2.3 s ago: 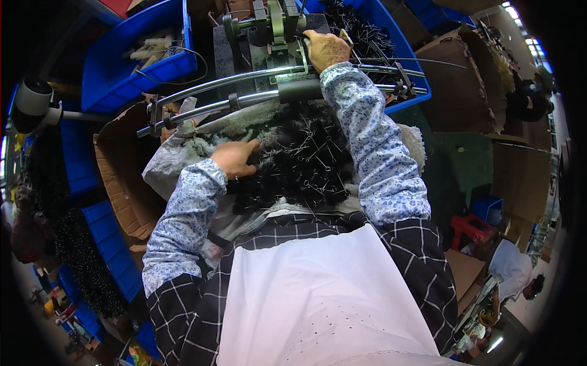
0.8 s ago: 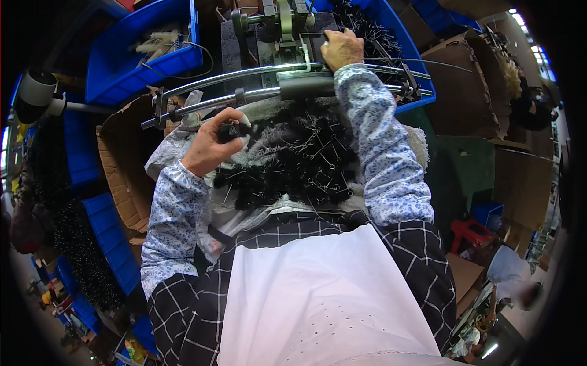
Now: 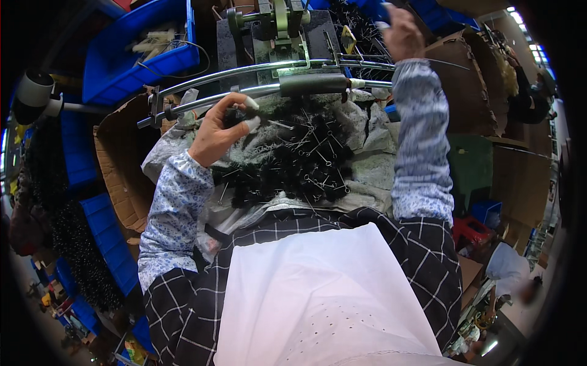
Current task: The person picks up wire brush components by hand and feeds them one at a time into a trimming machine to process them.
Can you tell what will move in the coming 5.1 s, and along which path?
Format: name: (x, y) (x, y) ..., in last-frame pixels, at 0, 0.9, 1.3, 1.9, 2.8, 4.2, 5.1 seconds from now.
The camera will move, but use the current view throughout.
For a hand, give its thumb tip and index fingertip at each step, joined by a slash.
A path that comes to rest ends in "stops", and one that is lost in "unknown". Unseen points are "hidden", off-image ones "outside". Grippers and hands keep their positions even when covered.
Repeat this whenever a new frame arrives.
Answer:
sliding machine carriage with dark grip: (313, 84) (313, 84) (313, 84) (272, 88) (314, 79) (302, 84) (305, 83)
black wire brush: (246, 116) (309, 33) (313, 33) (283, 35) hidden hidden hidden
black wire brush: hidden (234, 135) (235, 129) (233, 124) (262, 95) (311, 34) hidden
black wire brush: hidden hidden hidden hidden hidden (226, 122) (253, 112)
left hand: (258, 124)/(255, 109) (233, 114)/(239, 113) (251, 130)/(249, 122) (249, 127)/(248, 112) (264, 101)/(256, 82) (220, 114)/(232, 109) (235, 112)/(231, 102)
right hand: (374, 25)/(377, 11) (316, 34)/(311, 28) (320, 40)/(327, 26) (296, 42)/(301, 37) (279, 86)/(271, 81) (319, 41)/(325, 29) (332, 28)/(331, 25)

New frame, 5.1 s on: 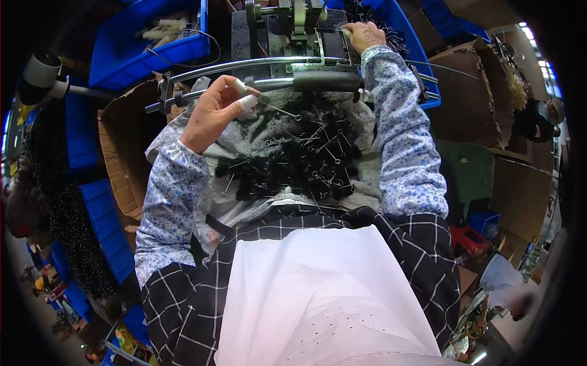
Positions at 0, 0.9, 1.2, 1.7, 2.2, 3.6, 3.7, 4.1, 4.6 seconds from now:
sliding machine carriage with dark grip: (326, 81) (326, 81) (326, 81) (326, 81) (309, 80) (329, 77) stops
black wire brush: (266, 104) (328, 28) (323, 28) (323, 27) (318, 31) hidden hidden hidden hidden
black wire brush: hidden hidden hidden (242, 142) (240, 137) (260, 131) (261, 129) (266, 96) (330, 30)
left hand: (248, 103)/(244, 92) (235, 185)/(228, 154) (232, 181)/(231, 160) (230, 157)/(233, 141) (230, 150)/(234, 132) (252, 145)/(251, 131) (253, 140)/(252, 124) (263, 112)/(266, 104) (245, 151)/(252, 141)
right hand: (347, 28)/(347, 26) (337, 33)/(332, 27) (331, 33)/(327, 27) (329, 34)/(323, 25) (330, 41)/(335, 32) (278, 136)/(270, 119) (272, 135)/(264, 118) (274, 107)/(265, 89) (339, 35)/(334, 28)

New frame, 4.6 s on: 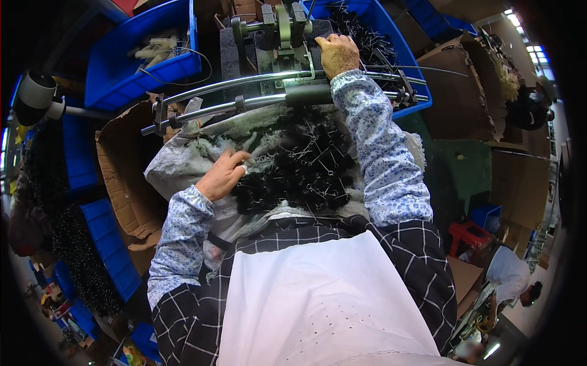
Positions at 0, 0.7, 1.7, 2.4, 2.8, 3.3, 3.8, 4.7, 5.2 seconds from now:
sliding machine carriage with dark grip: (310, 94) (310, 94) (270, 96) (309, 94) stops
black wire brush: (315, 41) (312, 42) (281, 45) hidden hidden hidden hidden hidden hidden
black wire brush: hidden (241, 158) (242, 140) (263, 127) (288, 105) (309, 41) (307, 41) (315, 46) hidden
black wire brush: hidden hidden hidden hidden hidden hidden (261, 150) (242, 131) (282, 113)
left hand: (240, 168)/(246, 158) (242, 165)/(244, 150) (244, 150)/(240, 130) (250, 132)/(246, 119) (281, 119)/(275, 102) (283, 169)/(289, 150) (265, 160)/(266, 140) (239, 143)/(243, 123) (280, 125)/(285, 105)
right hand: (324, 45)/(319, 39) (319, 48)/(316, 40) (295, 50)/(298, 47) (362, 32)/(358, 27) (292, 112)/(285, 99) (315, 45)/(312, 39) (315, 49)/(320, 34) (324, 49)/(328, 44) (358, 44)/(355, 30)

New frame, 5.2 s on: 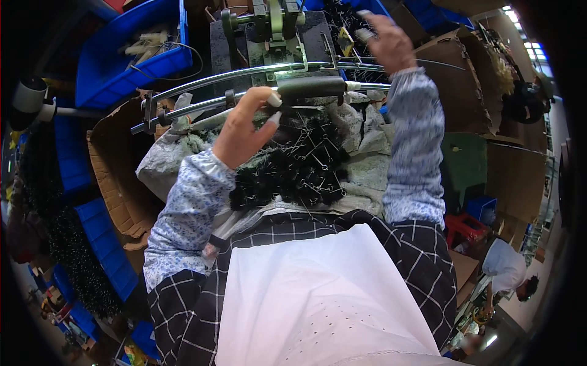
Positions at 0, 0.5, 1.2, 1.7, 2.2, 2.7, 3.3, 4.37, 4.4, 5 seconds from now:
sliding machine carriage with dark grip: (311, 88) (311, 88) (311, 88) (311, 88) (269, 90) (309, 85) (309, 86) (309, 86) (309, 86) (269, 91)
black wire brush: (276, 106) (308, 55) (310, 34) (306, 31) (279, 36) hidden hidden hidden hidden hidden
black wire brush: hidden hidden hidden (247, 142) (232, 131) (247, 117) (282, 92) (312, 34) (312, 34) (281, 38)
black wire brush: hidden hidden hidden hidden hidden hidden hidden (246, 131) (244, 131) (237, 121)
left hand: (275, 119)/(280, 98) (274, 129)/(273, 108) (277, 136)/(283, 124) (255, 150)/(251, 132) (240, 141)/(230, 120) (242, 124)/(235, 105) (277, 104)/(270, 83) (256, 138)/(255, 124) (254, 137)/(253, 123) (242, 132)/(243, 112)
right hand: (356, 35)/(353, 22) (316, 62)/(311, 52) (314, 39)/(313, 31) (314, 40)/(317, 25) (294, 42)/(296, 38) (329, 32)/(330, 29) (286, 100)/(278, 89) (315, 42)/(319, 27) (319, 42)/(323, 27) (296, 44)/(300, 38)

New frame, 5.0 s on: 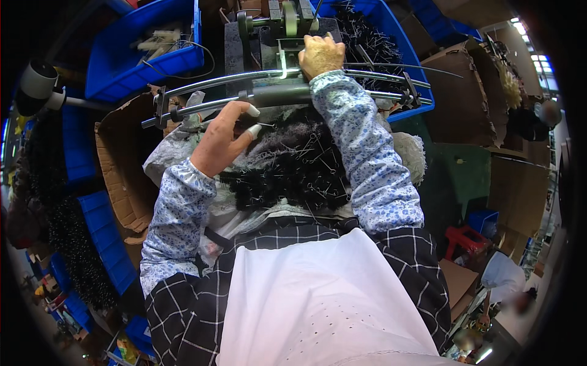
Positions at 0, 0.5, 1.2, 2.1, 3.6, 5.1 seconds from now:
sliding machine carriage with dark grip: (282, 94) (320, 95) stops
black wire brush: (248, 123) (273, 114) (338, 50) (316, 40) (315, 40) hidden
black wire brush: hidden hidden hidden (235, 167) (236, 156) (257, 114)
left hand: (252, 133)/(253, 113) (262, 124)/(266, 100) (324, 149)/(321, 120) (230, 167)/(230, 162) (230, 156)/(234, 149) (245, 136)/(248, 127)
right hand: (307, 50)/(311, 45) (350, 36)/(346, 32) (339, 59)/(337, 47) (323, 43)/(320, 35) (323, 43)/(318, 35) (351, 35)/(351, 31)

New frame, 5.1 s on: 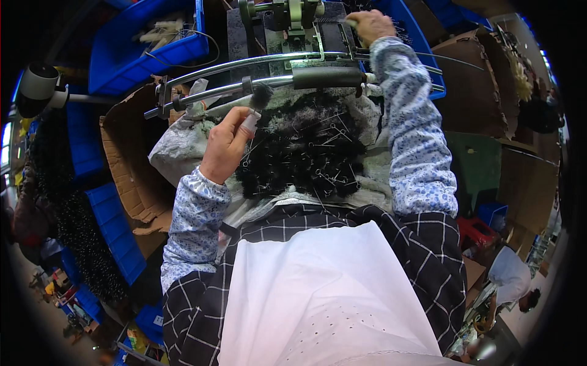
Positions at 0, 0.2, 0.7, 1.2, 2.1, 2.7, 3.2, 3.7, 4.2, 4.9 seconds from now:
sliding machine carriage with dark grip: (326, 78) (326, 78) (326, 78) (326, 78) (290, 76) (324, 76) (323, 73) (323, 73) (323, 73) (318, 74)
black wire brush: (260, 99) (274, 92) (279, 62) (320, 21) (299, 25) hidden hidden hidden hidden hidden
black wire brush: hidden hidden hidden hidden hidden (243, 132) (273, 109) (296, 41) (318, 20) (324, 23)
black wire brush: hidden hidden hidden hidden (229, 131) (230, 126) (249, 117) (240, 124) (249, 126) (248, 126)
left hand: (247, 122)/(251, 112) (267, 115)/(270, 110) (274, 103)/(273, 96) (265, 140)/(261, 128) (220, 148)/(223, 135) (225, 144)/(222, 124) (256, 132)/(258, 115) (252, 133)/(258, 120) (260, 138)/(264, 131) (257, 138)/(258, 119)
right hand: (356, 17)/(355, 13) (370, 26)/(369, 16) (289, 65)/(278, 59) (326, 25)/(324, 21) (312, 30)/(315, 27) (344, 22)/(346, 20) (312, 83)/(305, 67) (310, 54)/(297, 38) (331, 27)/(321, 18) (333, 32)/(340, 21)

